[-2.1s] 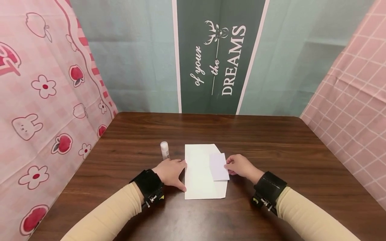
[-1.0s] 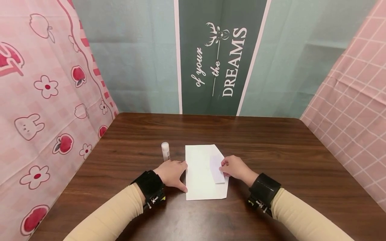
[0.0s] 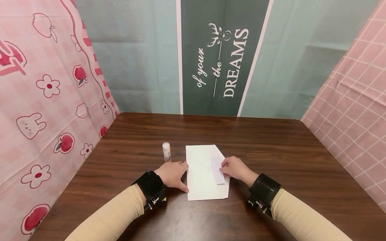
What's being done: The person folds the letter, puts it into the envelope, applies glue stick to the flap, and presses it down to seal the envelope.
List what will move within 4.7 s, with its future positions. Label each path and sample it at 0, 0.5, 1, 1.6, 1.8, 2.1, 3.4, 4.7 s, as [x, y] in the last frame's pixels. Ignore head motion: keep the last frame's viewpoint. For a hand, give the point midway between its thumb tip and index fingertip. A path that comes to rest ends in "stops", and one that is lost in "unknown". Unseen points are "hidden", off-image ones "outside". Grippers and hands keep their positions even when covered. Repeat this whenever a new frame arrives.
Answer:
right hand: [225, 172] [226, 173] [224, 173] [222, 173] [221, 173] [219, 173] [217, 172] [215, 171]

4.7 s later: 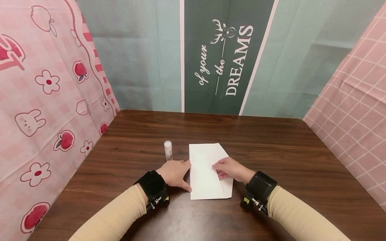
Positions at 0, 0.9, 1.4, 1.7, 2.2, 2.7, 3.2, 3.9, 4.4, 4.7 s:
left hand: [195, 180] [195, 179] [194, 180] [194, 180] [195, 180] [196, 181] [196, 181] [199, 176] [180, 150] [176, 148]
right hand: [217, 171] [215, 171] [215, 171] [215, 171] [215, 170] [218, 172] [223, 176] [223, 180] stops

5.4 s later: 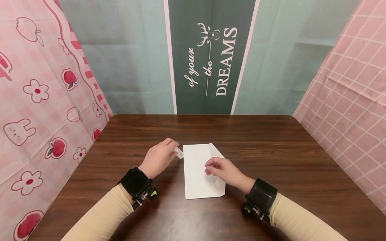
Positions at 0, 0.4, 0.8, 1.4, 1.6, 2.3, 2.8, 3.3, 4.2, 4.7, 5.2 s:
white glue stick: [177, 151] [195, 157] [204, 162] [206, 165] [206, 166] [206, 165] [207, 164] [207, 165] [206, 157] [199, 151] [199, 152]
translucent glue stick cap: hidden [187, 154] [195, 159] [194, 164] [193, 165] [173, 163] [159, 162] [157, 165] stops
left hand: [180, 152] [194, 157] [202, 163] [200, 167] [200, 169] [180, 165] [165, 164] [162, 167] [207, 159] [201, 150] [200, 151]
right hand: [210, 171] [208, 163] [206, 166] [206, 168] [206, 169] [208, 168] [209, 167] [209, 168] [209, 161] stops

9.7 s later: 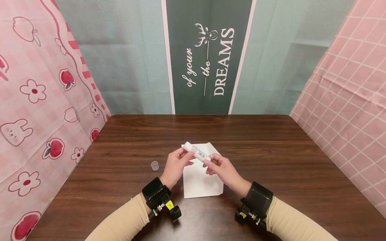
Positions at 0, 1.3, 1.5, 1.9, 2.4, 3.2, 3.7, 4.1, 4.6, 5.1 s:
white glue stick: [197, 152] [198, 153] [198, 154] [199, 154] [198, 154] [203, 157] [208, 154] [207, 154] [203, 151] [204, 149]
left hand: [198, 152] [199, 153] [200, 153] [200, 154] [200, 154] [206, 165] [200, 171] stops
right hand: [208, 164] [208, 165] [209, 165] [209, 163] [208, 164] [208, 156] [208, 157] [208, 158] [204, 154] [207, 152]

